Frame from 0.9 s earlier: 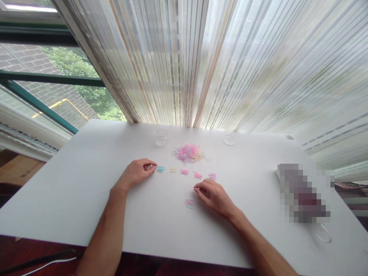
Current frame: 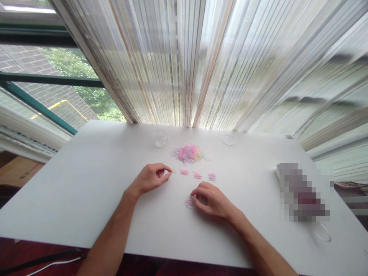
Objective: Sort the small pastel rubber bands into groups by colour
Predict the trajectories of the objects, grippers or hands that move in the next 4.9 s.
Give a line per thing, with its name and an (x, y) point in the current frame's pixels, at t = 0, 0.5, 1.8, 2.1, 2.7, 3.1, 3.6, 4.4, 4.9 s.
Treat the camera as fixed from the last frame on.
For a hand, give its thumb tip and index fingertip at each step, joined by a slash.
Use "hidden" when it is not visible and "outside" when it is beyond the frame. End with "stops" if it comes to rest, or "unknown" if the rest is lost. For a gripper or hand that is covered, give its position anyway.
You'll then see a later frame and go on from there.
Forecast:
purple clip-shaped band: hidden (189, 202) (190, 196) (191, 192) (191, 191) (192, 191) (192, 190) (214, 176) hidden
left hand: (170, 174)/(170, 174) (182, 202)/(185, 200) (184, 197)/(186, 198) (185, 193)/(187, 194) (185, 190)/(188, 191) (186, 190)/(188, 191) (186, 189)/(187, 191) (185, 191)/(186, 192) (187, 195)/(186, 194)
right hand: (196, 198)/(192, 199) (193, 204)/(194, 204) (196, 195)/(194, 197) (197, 192)/(195, 195) (196, 191)/(195, 193) (196, 190)/(196, 193) (197, 190)/(195, 193) (218, 178)/(217, 179) (220, 175)/(218, 177)

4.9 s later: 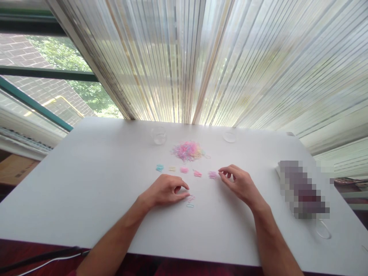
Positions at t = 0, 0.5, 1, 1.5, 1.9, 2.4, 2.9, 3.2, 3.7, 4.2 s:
coral pink clip-shaped band: (191, 197) (191, 197) (192, 196) (194, 193) (193, 190) (193, 188) (198, 177) stops
left hand: (187, 194)/(186, 193) (185, 198)/(187, 200) (181, 200)/(182, 200) (188, 196)/(189, 193) (189, 191)/(190, 192) (188, 187)/(189, 188) (189, 187)/(189, 187) (188, 187)/(188, 188) (187, 191)/(187, 191) (188, 192)/(188, 193)
right hand: (221, 173)/(219, 175) (196, 198)/(194, 199) (199, 198)/(197, 200) (200, 195)/(197, 197) (198, 191)/(197, 192) (198, 190)/(197, 191) (203, 179)/(201, 180) (202, 177)/(200, 179) (203, 179)/(200, 180) (200, 183)/(195, 181)

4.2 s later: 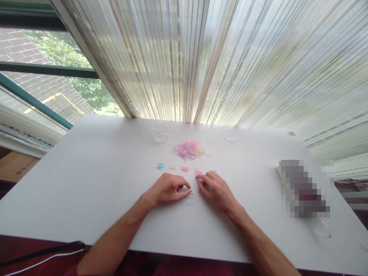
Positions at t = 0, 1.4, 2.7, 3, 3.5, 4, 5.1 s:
light pink clip-shaped band: (190, 199) (189, 199) (189, 196) (189, 194) (191, 191) (191, 191) (184, 169)
left hand: (189, 191)/(188, 191) (181, 199)/(183, 197) (181, 197)/(184, 199) (181, 195)/(185, 194) (184, 191)/(187, 190) (184, 191)/(187, 191) (178, 172)/(180, 172)
right hand: (201, 181)/(196, 179) (203, 181)/(198, 181) (194, 198)/(192, 197) (195, 195)/(193, 197) (196, 191)/(195, 193) (197, 192)/(195, 194) (199, 186)/(196, 187)

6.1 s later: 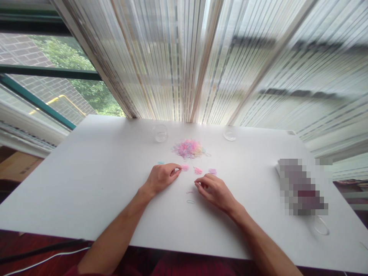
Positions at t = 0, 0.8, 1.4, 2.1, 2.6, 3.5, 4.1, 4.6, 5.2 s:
purple clip-shaped band: (189, 192) (189, 192) (189, 192) (192, 189) (192, 186) (214, 171) (214, 172) (214, 172) hidden
left hand: (178, 171)/(180, 170) (179, 174)/(183, 175) (181, 177)/(185, 177) (185, 189)/(188, 190) (185, 187)/(188, 188) (185, 185)/(187, 186) (187, 192)/(188, 193) (187, 196)/(188, 195) (185, 197)/(187, 199)
right hand: (198, 184)/(195, 185) (198, 184)/(195, 185) (197, 190)/(194, 191) (198, 188)/(196, 190) (197, 188)/(195, 188) (219, 172)/(217, 174) (219, 175)/(217, 176) (219, 174)/(218, 175) (198, 194)/(197, 195)

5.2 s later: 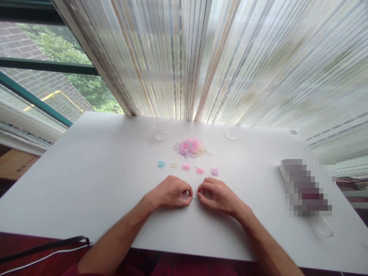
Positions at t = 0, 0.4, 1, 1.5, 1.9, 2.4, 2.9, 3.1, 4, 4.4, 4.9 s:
light blue clip-shaped band: (194, 198) (193, 192) (194, 185) (194, 186) (180, 170) (161, 162) (161, 162) (160, 163) hidden hidden hidden
left hand: (186, 197)/(188, 200) (186, 194)/(189, 192) (185, 187)/(188, 189) (189, 188)/(193, 187) (176, 172)/(179, 172) (158, 161)/(159, 161) (158, 163)/(160, 163) (158, 162)/(159, 163) (185, 148)/(187, 145) (176, 152)/(179, 147) (184, 153)/(187, 153)
right hand: (200, 195)/(198, 196) (197, 192)/(195, 193) (200, 190)/(196, 188) (198, 188)/(196, 190) (198, 187)/(196, 189) (198, 185)/(195, 189) (198, 184)/(196, 187) (198, 184)/(196, 187) (197, 186)/(195, 189) (195, 184)/(193, 188) (198, 147)/(196, 148)

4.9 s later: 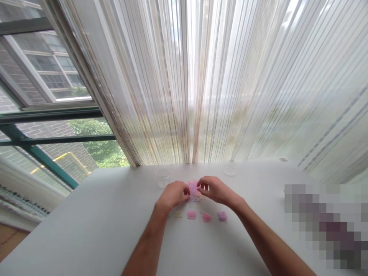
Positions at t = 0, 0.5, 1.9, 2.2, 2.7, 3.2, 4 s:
left hand: (187, 198)/(190, 198) (191, 192)/(192, 193) (195, 192)/(194, 193) (195, 190)/(193, 191) (195, 191)/(193, 191) (196, 193)/(194, 193) (197, 195)/(196, 195)
right hand: (200, 190)/(198, 191) (195, 195)/(193, 194) (200, 195)/(202, 197) (202, 194)/(202, 195) (202, 193)/(201, 195) (202, 192)/(201, 195) (203, 196)/(202, 198)

